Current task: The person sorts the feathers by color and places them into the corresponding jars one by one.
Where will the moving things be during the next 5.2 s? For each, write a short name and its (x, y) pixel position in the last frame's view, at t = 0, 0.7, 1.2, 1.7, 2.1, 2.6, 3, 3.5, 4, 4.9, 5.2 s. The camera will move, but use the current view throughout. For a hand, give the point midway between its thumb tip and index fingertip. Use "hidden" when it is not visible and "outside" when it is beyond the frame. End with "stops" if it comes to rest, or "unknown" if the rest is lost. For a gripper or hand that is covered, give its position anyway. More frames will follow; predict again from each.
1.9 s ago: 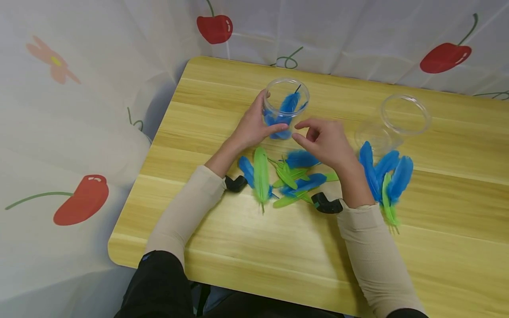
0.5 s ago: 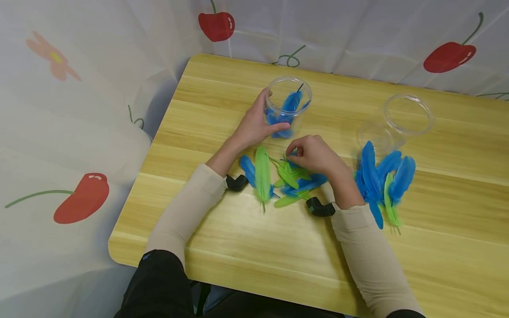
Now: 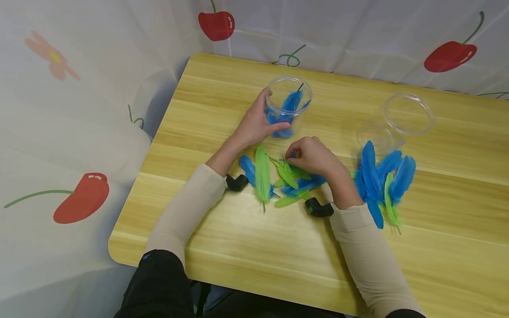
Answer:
small blue feather: (294, 158) (299, 152) (302, 148) (306, 141) (314, 133) (324, 123) (334, 114) (336, 104) (332, 96) (315, 91) (308, 95)
right hand: (289, 160) (292, 157) (296, 150) (300, 143) (312, 132) (330, 116) (340, 107) (350, 95) (349, 89) (334, 85) (330, 84)

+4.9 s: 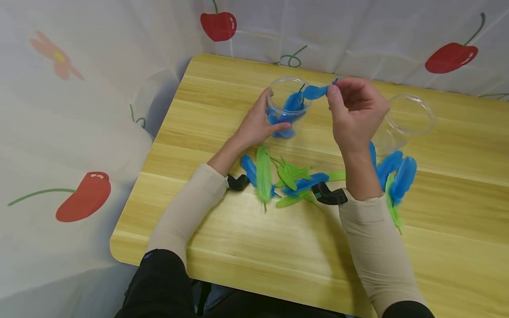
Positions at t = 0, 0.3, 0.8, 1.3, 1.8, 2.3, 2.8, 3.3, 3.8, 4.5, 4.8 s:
small blue feather: (317, 92) (310, 96) (307, 100) (296, 104) (290, 109) hidden hidden hidden hidden hidden hidden
right hand: (336, 85) (332, 85) (326, 85) (309, 92) (301, 96) (314, 96) (313, 109) (303, 126) (296, 141) (287, 167) (282, 178)

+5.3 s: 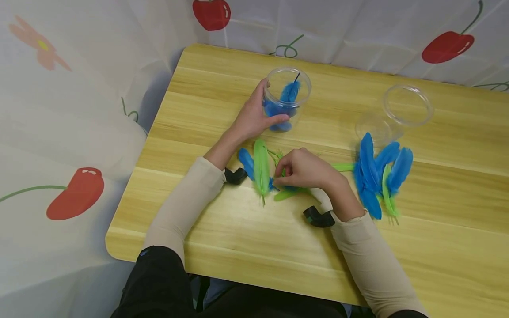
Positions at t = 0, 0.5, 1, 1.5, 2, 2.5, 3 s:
curved blue feather: (248, 163) (248, 163) (248, 164) (251, 168) (263, 164) (286, 141) (305, 122)
large green feather: (261, 167) (261, 167) (261, 167) (263, 163) (271, 157) (257, 164) (257, 164)
right hand: (278, 183) (278, 191) (281, 193) (285, 178) (293, 155) (308, 140) (334, 122)

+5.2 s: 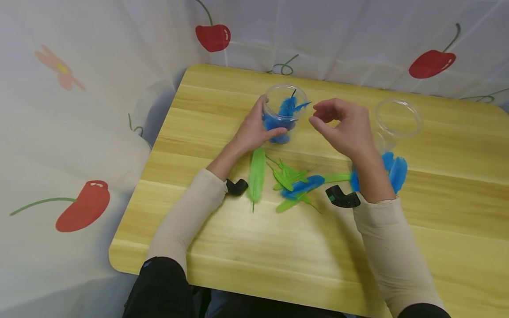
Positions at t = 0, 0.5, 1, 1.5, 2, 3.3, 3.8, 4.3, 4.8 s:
narrow blue feather: (304, 186) (304, 186) (304, 186) (304, 186) (303, 185) (306, 182) (325, 166) (327, 134) (319, 99)
right hand: (316, 114) (324, 141) (325, 162) (319, 174) (315, 176) (324, 179) (346, 166) (351, 137) (345, 104)

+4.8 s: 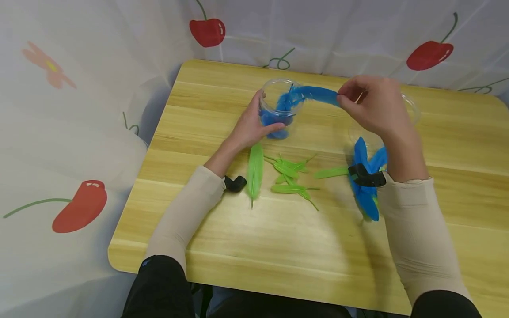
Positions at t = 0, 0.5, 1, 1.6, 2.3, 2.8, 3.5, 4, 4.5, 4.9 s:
narrow blue feather: (316, 94) (305, 86) (292, 93) (281, 103) (276, 109) (281, 105) stops
right hand: (341, 98) (329, 85) (315, 88) (299, 92) (289, 101) (297, 102) (322, 109) (346, 120) (358, 133) (361, 144)

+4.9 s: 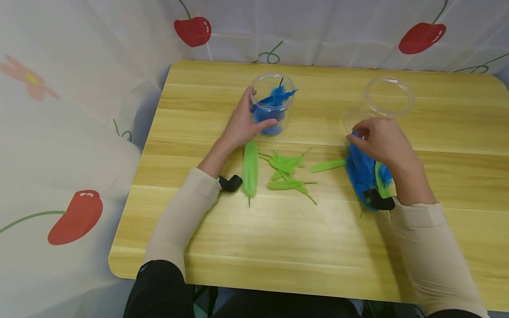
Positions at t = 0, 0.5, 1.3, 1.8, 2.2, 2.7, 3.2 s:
broad blue feather: (359, 156) (359, 156) (357, 156) (365, 158) (371, 151) (376, 137) (365, 121)
right hand: (353, 136) (355, 142) (354, 144) (362, 145) (373, 140) (383, 126) (372, 103)

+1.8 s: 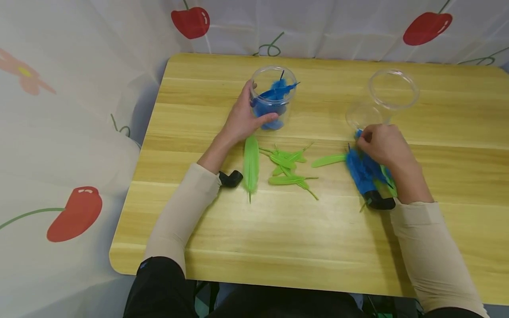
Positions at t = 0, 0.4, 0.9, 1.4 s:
broad blue feather: (367, 154) (374, 147) (380, 132) (369, 115)
right hand: (364, 141) (376, 135) (387, 121) (376, 97)

